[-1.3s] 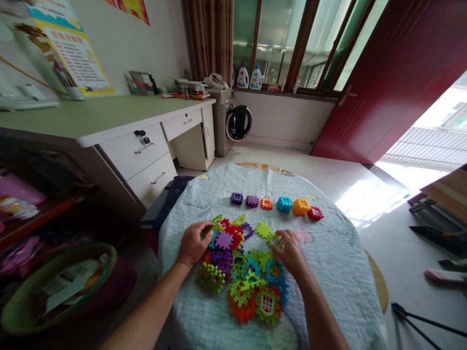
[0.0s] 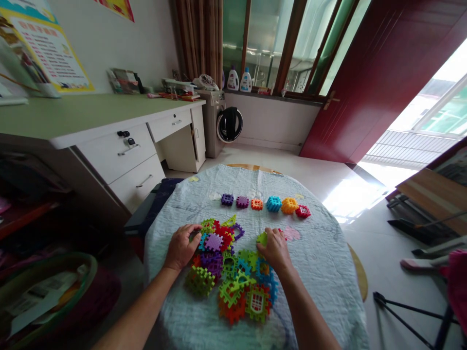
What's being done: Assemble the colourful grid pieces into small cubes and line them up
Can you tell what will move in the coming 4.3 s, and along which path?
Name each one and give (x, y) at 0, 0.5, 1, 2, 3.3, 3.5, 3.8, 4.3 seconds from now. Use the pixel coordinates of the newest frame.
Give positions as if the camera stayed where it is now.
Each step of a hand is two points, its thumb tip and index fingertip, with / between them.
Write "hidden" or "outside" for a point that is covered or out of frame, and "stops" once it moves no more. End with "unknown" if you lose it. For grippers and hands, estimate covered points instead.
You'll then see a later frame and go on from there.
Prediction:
lime green solid grid piece: (262, 239) (263, 237) (237, 214) (220, 213) (217, 196) (217, 197) stops
left hand: (200, 233)/(202, 229) (200, 234)/(202, 230) (199, 233)/(202, 230) (211, 217)/(214, 209) (212, 203)/(218, 194) (211, 204)/(216, 196) (209, 203)/(216, 196) (202, 209)/(214, 199)
right hand: (261, 243)/(263, 235) (263, 242)/(261, 224) (236, 220)/(234, 207) (268, 217)/(269, 210) (289, 228)/(289, 228) stops

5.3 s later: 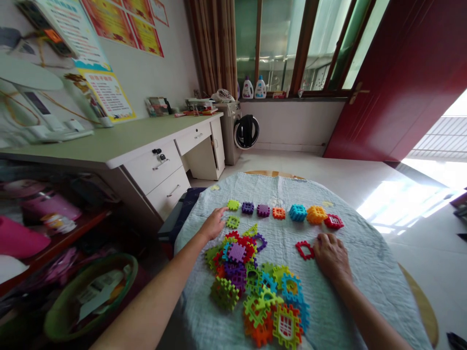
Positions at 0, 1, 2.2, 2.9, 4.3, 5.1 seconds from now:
green solid grid piece: (212, 257) (212, 257) (212, 257) (221, 236) (227, 225) (222, 204)
light purple solid grid piece: (237, 252) (237, 252) (260, 232) stops
left hand: (222, 222)/(229, 210) (220, 233)/(228, 219) (262, 285)/(273, 262) (226, 239)/(230, 229) (223, 232)/(228, 223) (215, 210)/(223, 202)

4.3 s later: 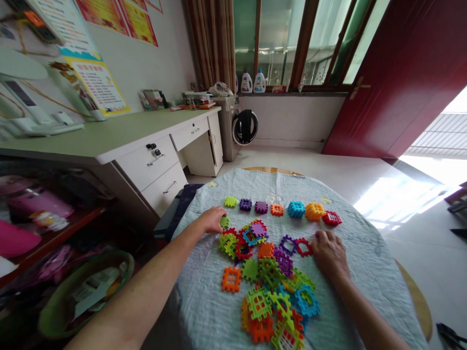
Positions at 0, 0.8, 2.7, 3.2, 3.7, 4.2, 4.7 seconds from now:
green solid grid piece: (224, 222) (219, 200) hidden (220, 201) stops
left hand: (220, 229)/(226, 220) (212, 207)/(221, 199) unknown

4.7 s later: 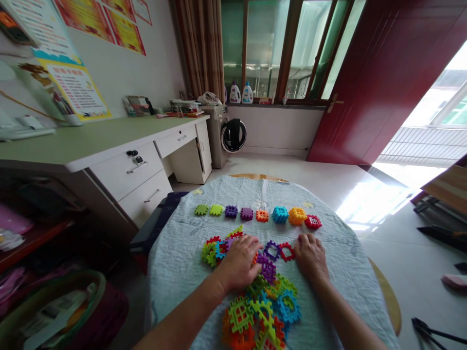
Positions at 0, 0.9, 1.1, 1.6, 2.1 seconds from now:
orange solid grid piece: (255, 260) hidden hidden hidden (241, 259)
left hand: (258, 267)/(262, 249) (248, 274)/(250, 272) (247, 284)/(251, 272) (248, 288)/(255, 277) (233, 287)/(248, 272)

